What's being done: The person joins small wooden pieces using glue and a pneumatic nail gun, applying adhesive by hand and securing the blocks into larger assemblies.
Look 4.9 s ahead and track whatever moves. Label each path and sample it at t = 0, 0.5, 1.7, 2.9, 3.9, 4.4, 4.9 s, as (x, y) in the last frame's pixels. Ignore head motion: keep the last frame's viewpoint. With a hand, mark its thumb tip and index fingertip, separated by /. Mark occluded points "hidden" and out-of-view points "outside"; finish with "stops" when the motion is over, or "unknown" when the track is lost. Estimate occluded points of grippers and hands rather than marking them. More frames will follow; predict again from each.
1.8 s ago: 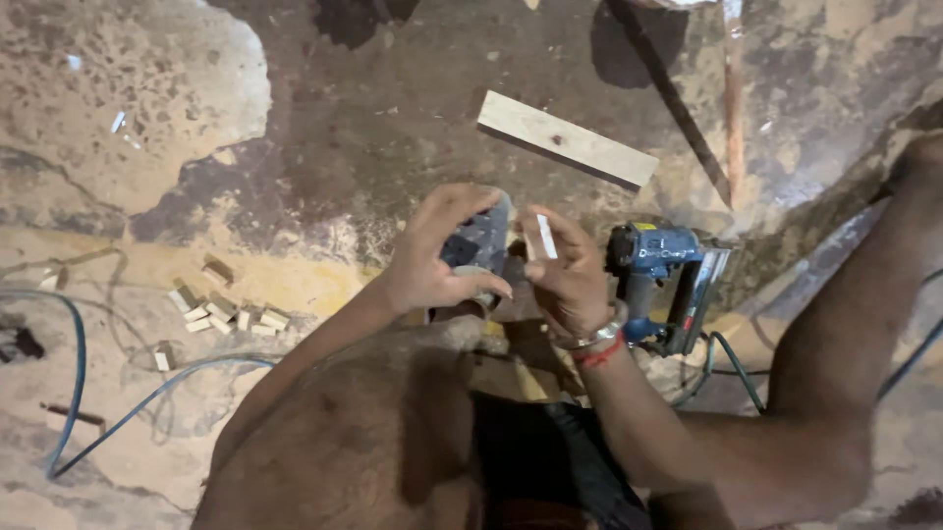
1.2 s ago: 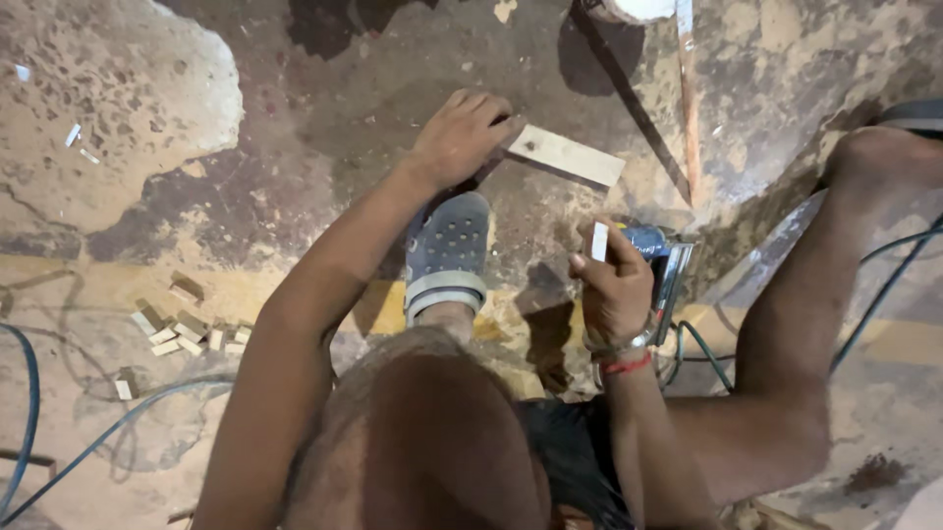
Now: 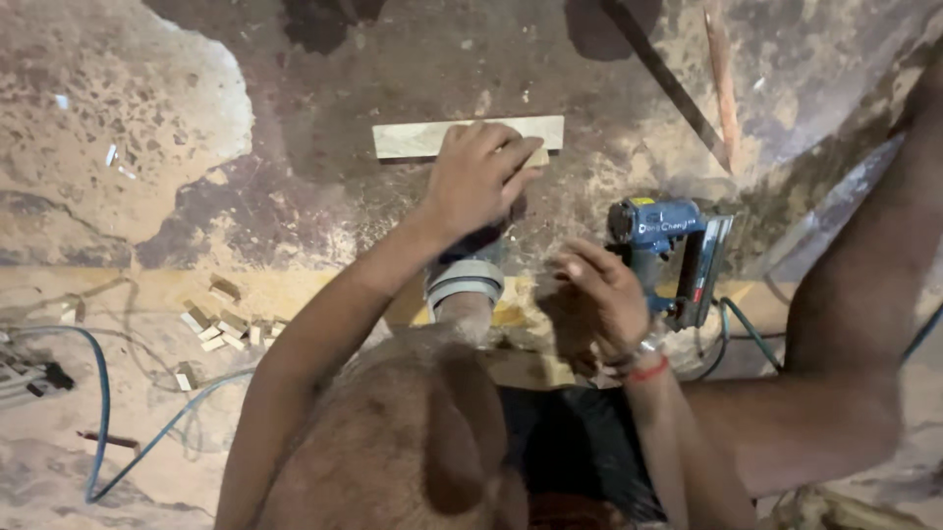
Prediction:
left hand: (535, 179)/(535, 148) (530, 161)/(532, 136) (523, 158)/(526, 132) stops
right hand: (580, 268)/(567, 241) (610, 297)/(610, 273) (593, 293)/(590, 268) (588, 291)/(587, 262) (525, 196)/(537, 144) (522, 190)/(529, 143) (524, 188)/(529, 141)

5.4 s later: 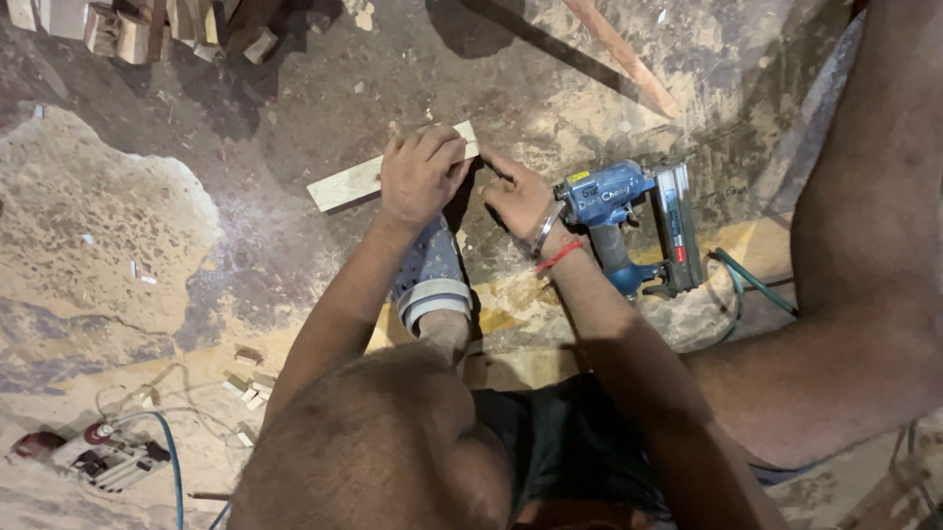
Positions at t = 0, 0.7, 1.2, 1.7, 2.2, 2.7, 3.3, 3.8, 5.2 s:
small wooden block: (470, 152) (471, 149) (473, 147) (473, 143) (479, 138) (484, 134) (484, 134) (484, 134) (476, 136)
blue pneumatic nail gun: (629, 222) (629, 222) (629, 222) (629, 222) (631, 223) (555, 214) (521, 185) (536, 186) (633, 204)
left hand: (468, 158)/(461, 146) (470, 158)/(462, 144) (470, 156)/(462, 144) (471, 153)/(462, 142) (476, 149)/(466, 138) (479, 148)/(472, 135) (474, 142)/(476, 134) (478, 146)/(474, 134) (471, 158)/(458, 112)
right hand: (485, 191)/(482, 147) (486, 193)/(481, 144) (490, 190)/(484, 140) (500, 231)/(499, 226) (587, 232)/(664, 188) (554, 227)/(570, 199) (533, 199)/(546, 192) (546, 202)/(557, 177) (624, 230)/(654, 213)

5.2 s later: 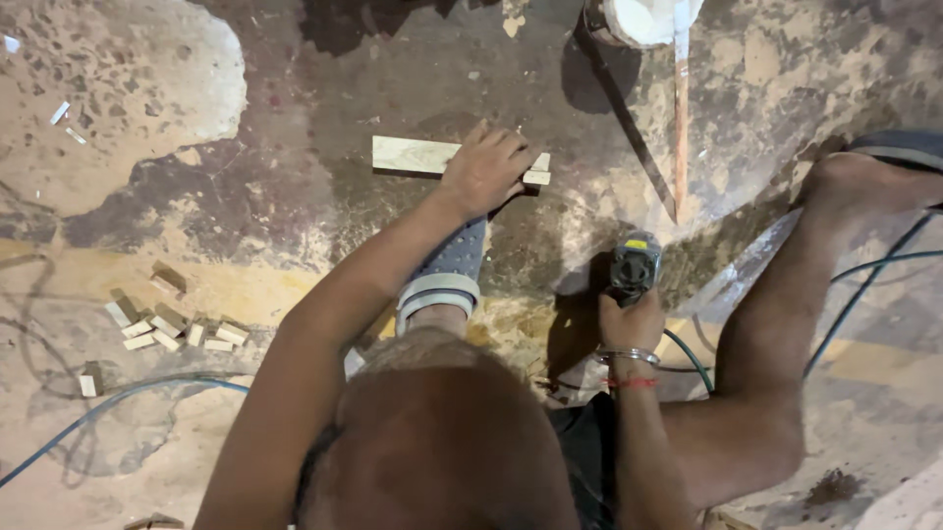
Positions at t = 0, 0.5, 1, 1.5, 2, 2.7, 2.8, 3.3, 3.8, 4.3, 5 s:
small wooden block: (536, 178) (538, 179) (535, 180) (561, 199) stops
blue pneumatic nail gun: (635, 275) (631, 272) (642, 275) (671, 275) (609, 279) (588, 258) (603, 259) (496, 251) (496, 207) (509, 200) (632, 301)
left hand: (523, 193)/(534, 153) (519, 177)/(523, 170) (519, 185)/(528, 164) (604, 316)/(637, 285) (567, 319)/(591, 298) (499, 322)/(509, 244) (487, 322)/(503, 250) (429, 316)/(435, 252) (417, 316)/(421, 256) (418, 309)/(418, 256) (503, 376)/(509, 333)
right hand: (607, 294)/(631, 288) (603, 289)/(618, 292) (615, 286)/(620, 285) (690, 289)/(674, 250) (635, 294)/(627, 298) (604, 254)/(586, 248) (614, 278)/(619, 267) (636, 416)/(632, 415) (537, 412)/(542, 408) (503, 421)/(502, 418) (784, 481)/(830, 480)

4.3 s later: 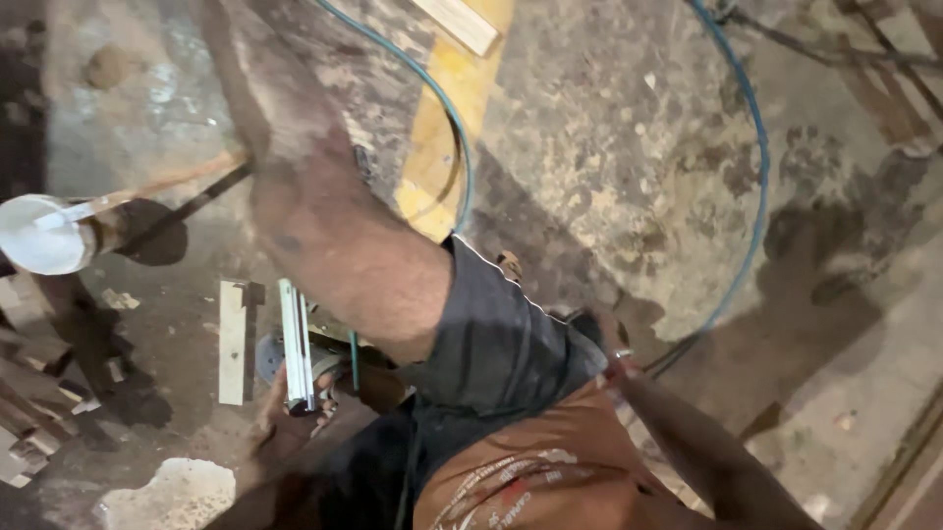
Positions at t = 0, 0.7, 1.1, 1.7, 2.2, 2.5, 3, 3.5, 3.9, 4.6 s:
blue pneumatic nail gun: (299, 302) (389, 232) (378, 240) (369, 241) (385, 243) (387, 239) (389, 242) (382, 240) (387, 235) (379, 237)
silver strip of nails: hidden (332, 417) (328, 440) (389, 230) (376, 211) (368, 209) (370, 210) (364, 206) (364, 205) (355, 208)
left hand: (347, 424)/(333, 384) (394, 411)/(392, 360) (405, 407)/(420, 354) (388, 406)/(404, 343) (407, 411)/(423, 366) (403, 411)/(419, 366) (399, 413)/(416, 359) stops
right hand: (577, 308)/(581, 302) (352, 418)/(329, 402) (321, 423)/(296, 389) (379, 222)/(379, 215) (368, 203)/(375, 191) (359, 202)/(369, 187) (358, 204)/(372, 184) (353, 200)/(368, 183) (354, 204)/(373, 187) (371, 243)/(369, 206)

